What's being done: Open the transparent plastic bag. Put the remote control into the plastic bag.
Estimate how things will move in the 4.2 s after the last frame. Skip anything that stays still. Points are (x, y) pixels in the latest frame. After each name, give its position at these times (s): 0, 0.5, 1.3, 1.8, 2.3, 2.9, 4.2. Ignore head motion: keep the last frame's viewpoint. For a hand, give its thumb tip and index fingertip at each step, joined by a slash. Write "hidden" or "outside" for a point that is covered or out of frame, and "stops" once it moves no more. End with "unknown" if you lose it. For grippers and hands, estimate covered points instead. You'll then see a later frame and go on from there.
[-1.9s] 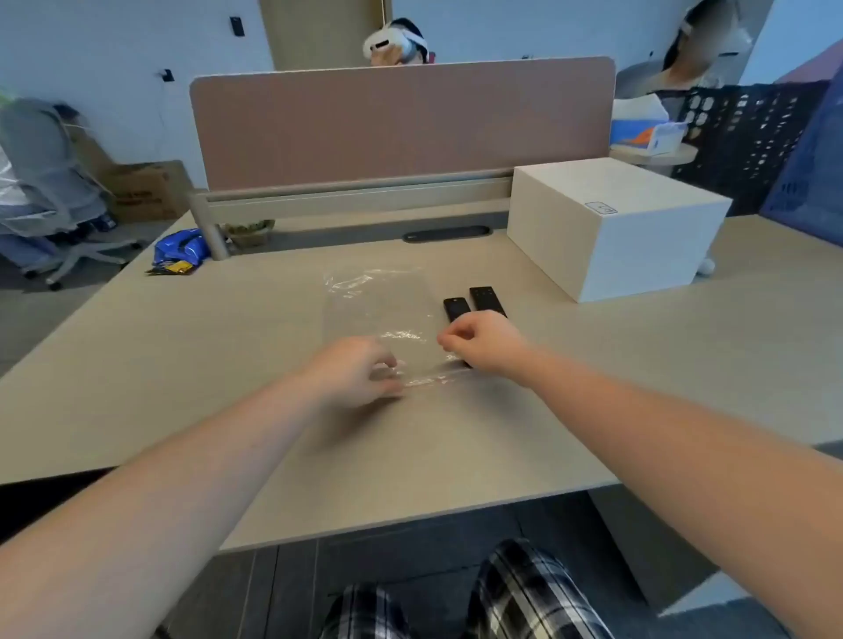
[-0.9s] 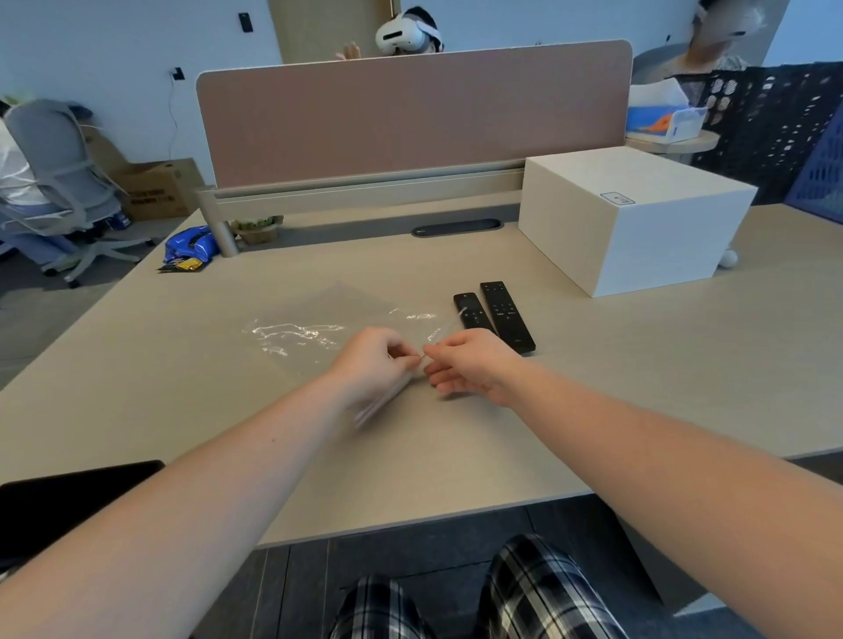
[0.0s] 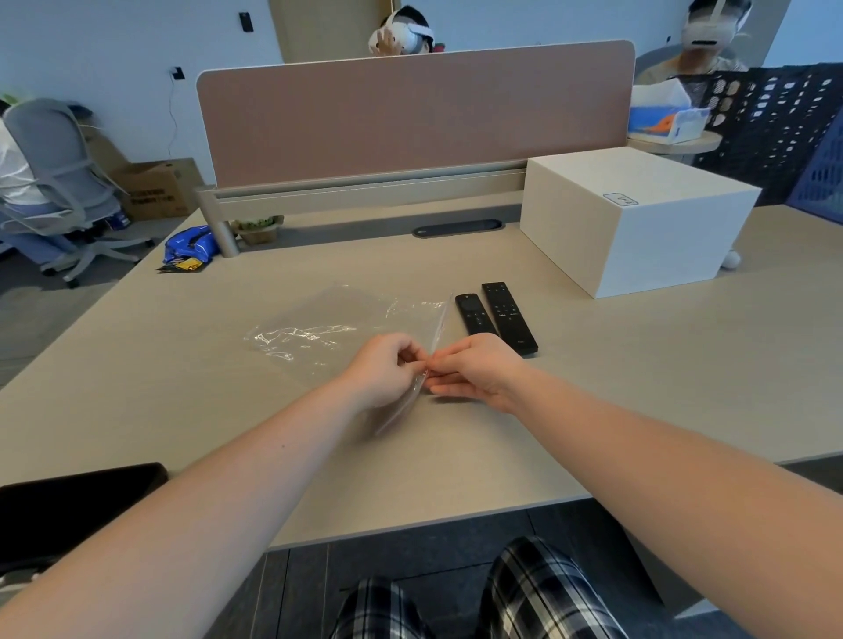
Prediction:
transparent plastic zip bag: (350, 345) (359, 343) (364, 338) (373, 336) (403, 324) stops
short black remote control: (474, 316) (474, 316) (474, 316) (474, 316) (474, 316) (479, 319) (437, 338)
left hand: (423, 364)/(425, 363) (432, 360)/(438, 359) (429, 346)/(431, 358) (415, 336)/(422, 333) (375, 293)/(393, 271) (390, 321)/(414, 292) (397, 313)/(398, 318)
right hand: (426, 366)/(425, 366) (440, 373)/(439, 364) (453, 365)/(439, 367) (463, 356)/(460, 366) (482, 361)/(478, 374) (497, 344)/(505, 340) (444, 348)/(465, 349)

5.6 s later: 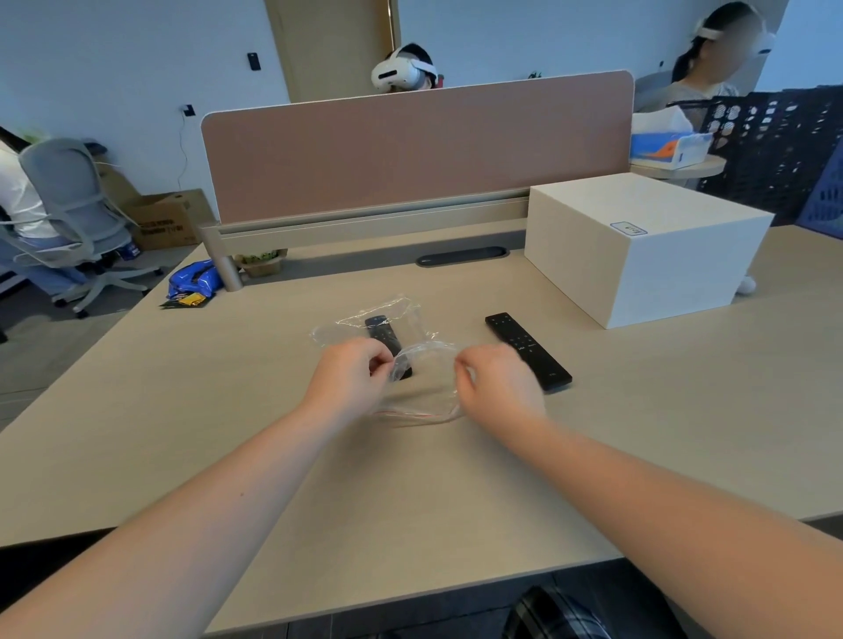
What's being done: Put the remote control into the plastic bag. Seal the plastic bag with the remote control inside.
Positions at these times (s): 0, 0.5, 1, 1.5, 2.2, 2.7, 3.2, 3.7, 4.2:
transparent plastic zip bag: (400, 358) (410, 360) (419, 357) (416, 356) (403, 357) (398, 352) (393, 355) (397, 347) (397, 347)
long black remote control: (529, 350) (522, 345) (499, 315) (494, 374) (429, 360) (414, 347) (396, 330) stops
left hand: (387, 363)/(391, 368) (392, 358)/(407, 360) (398, 359)/(409, 314) (391, 362)/(416, 319) (380, 372)/(406, 330) (378, 373)/(404, 334) (400, 399)/(405, 374) (371, 393)/(360, 400) (342, 387)/(347, 383)
right hand: (465, 364)/(461, 370) (538, 371)/(549, 359) (532, 331)/(528, 310) (502, 382)/(499, 370) (461, 385)/(457, 382) (450, 377)/(444, 373) (462, 371)/(449, 369) (475, 355)/(482, 352) (477, 344)/(493, 338)

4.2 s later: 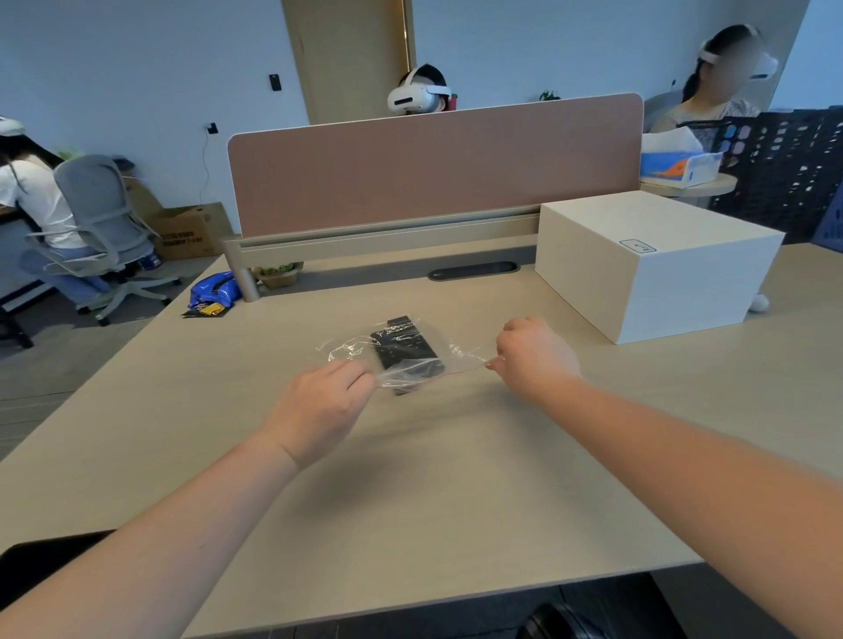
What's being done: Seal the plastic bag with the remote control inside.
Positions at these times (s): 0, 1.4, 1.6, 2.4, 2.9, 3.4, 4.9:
transparent plastic zip bag: (408, 358) (394, 360) (392, 358) (391, 359) (389, 358) (400, 370) (427, 380)
left hand: (355, 397)/(360, 393) (372, 394)/(373, 401) (370, 393)/(376, 403) (366, 397)/(372, 405) (370, 396)/(367, 408) (362, 409)/(360, 422) (424, 393)/(400, 374)
right hand: (487, 357)/(503, 352) (383, 386)/(379, 383) (380, 385)/(375, 384) (386, 400)/(400, 411) (420, 413)/(413, 415) (519, 406)/(510, 409) (486, 380)/(490, 361)

